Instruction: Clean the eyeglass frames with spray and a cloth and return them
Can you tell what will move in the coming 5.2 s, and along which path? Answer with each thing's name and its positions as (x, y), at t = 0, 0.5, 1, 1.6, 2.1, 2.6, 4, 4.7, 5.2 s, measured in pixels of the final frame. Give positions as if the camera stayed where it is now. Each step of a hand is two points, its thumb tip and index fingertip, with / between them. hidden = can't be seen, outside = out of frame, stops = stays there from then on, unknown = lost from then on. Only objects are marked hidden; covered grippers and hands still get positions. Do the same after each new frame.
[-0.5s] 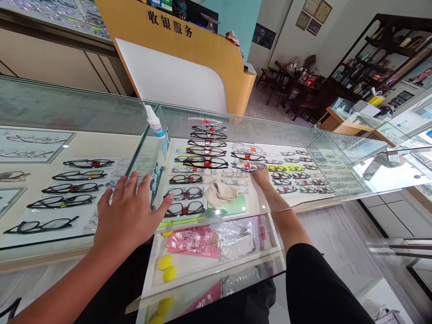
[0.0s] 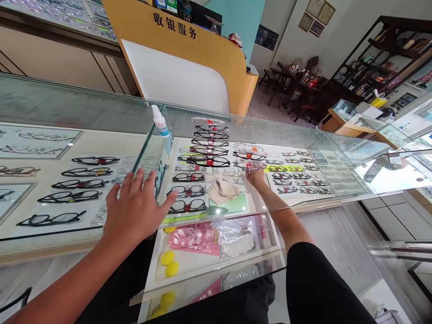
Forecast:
clear pale eyeglasses: (249, 163) (249, 163) (249, 163) (249, 163) (248, 240) (254, 204) (251, 180) stops
left hand: (171, 190)/(152, 175) (175, 190)/(156, 172) (175, 189)/(155, 171) (175, 189)/(155, 171) (176, 190)/(156, 172) (178, 189)/(158, 170) stops
right hand: (246, 172)/(246, 168) (222, 232)/(228, 230) (257, 172)/(250, 171) (252, 147)/(249, 149) (267, 272)/(255, 255) (249, 216)/(257, 201) (253, 187)/(255, 177) (253, 186)/(256, 178) (253, 185)/(256, 181)

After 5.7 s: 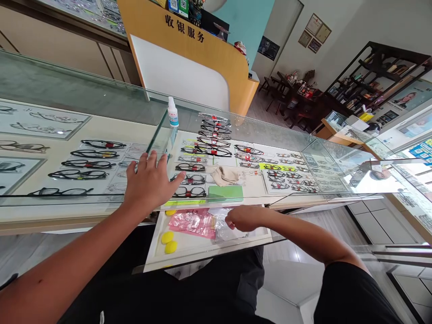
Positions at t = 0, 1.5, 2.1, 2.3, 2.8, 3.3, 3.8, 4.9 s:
dark oval eyeglasses with red tag: (248, 150) (245, 147) (242, 223) (245, 214) (254, 186) stops
right hand: (241, 225)/(234, 230) (245, 151)/(244, 151) (252, 237)/(242, 230) (244, 224)/(247, 225) (250, 194)/(255, 191) (250, 190)/(253, 187) (248, 190)/(251, 187) (248, 174)/(247, 172)

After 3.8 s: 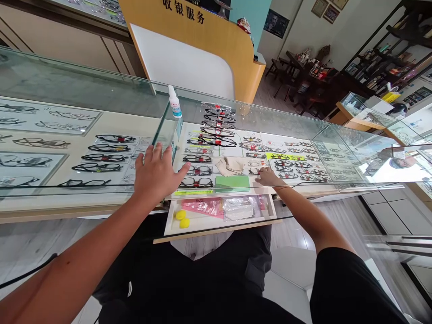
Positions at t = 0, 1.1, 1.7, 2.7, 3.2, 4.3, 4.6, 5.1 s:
beige cleaning cloth: (230, 166) (230, 166) (230, 166) (230, 166) (230, 166) (229, 170) (192, 155) (113, 153)
translucent gray eyeglasses with red tag: (252, 147) (252, 147) (257, 164) (263, 185) stops
left hand: (188, 163)/(171, 147) (187, 162)/(169, 148) (188, 162)/(171, 148) (189, 163)/(172, 147) (189, 162)/(172, 147) (229, 175)/(231, 173) (193, 154)/(194, 155) (147, 40)/(136, 39)
right hand: (255, 180)/(258, 177) (253, 164)/(252, 161) (259, 166)/(254, 161) (263, 196)/(262, 188) (261, 196)/(261, 190) (278, 166)/(275, 167) (280, 166)/(278, 164) (285, 160)/(290, 154)

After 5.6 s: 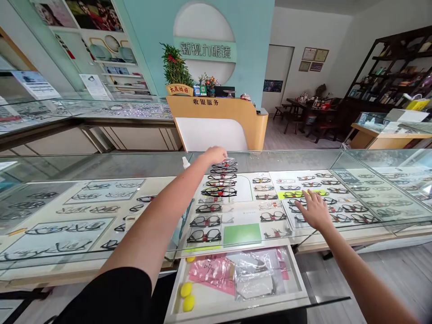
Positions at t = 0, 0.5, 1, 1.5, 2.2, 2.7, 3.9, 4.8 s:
clear eyeglasses with red tag: (225, 160) (225, 160) (242, 158) (264, 280) (246, 206) (241, 190) (241, 184) (242, 182)
left hand: (222, 159)/(226, 159) (225, 163)/(223, 158) (235, 158)/(238, 161) (257, 288)/(259, 292) (253, 216)/(251, 204) (247, 195)/(244, 191) (252, 193)/(244, 187) (254, 196)/(250, 192)

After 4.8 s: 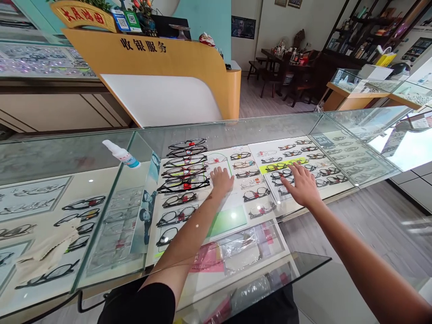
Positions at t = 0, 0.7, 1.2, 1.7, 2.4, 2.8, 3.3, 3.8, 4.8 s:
slim black eyeglasses with red tag: (188, 144) (188, 144) (188, 144) (192, 145) (254, 244) (260, 278) (223, 187) (218, 172) (219, 172)
left hand: (233, 176)/(228, 171) (247, 227)/(253, 235) (186, 148)/(190, 149) (196, 146)/(192, 150) (243, 246)/(249, 240) (254, 285)/(256, 281) (228, 200)/(227, 188) (225, 180)/(221, 173) (257, 253)/(264, 250)

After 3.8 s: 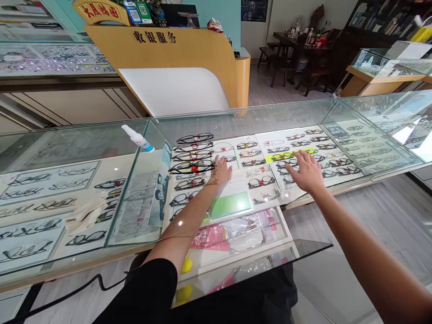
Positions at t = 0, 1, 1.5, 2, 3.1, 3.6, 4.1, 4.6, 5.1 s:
black oval eyeglasses: (195, 139) (195, 139) (195, 139) hidden (266, 249) (235, 179) (226, 169) stops
left hand: (231, 167)/(228, 161) (258, 232)/(265, 231) (212, 164)/(219, 165) unknown

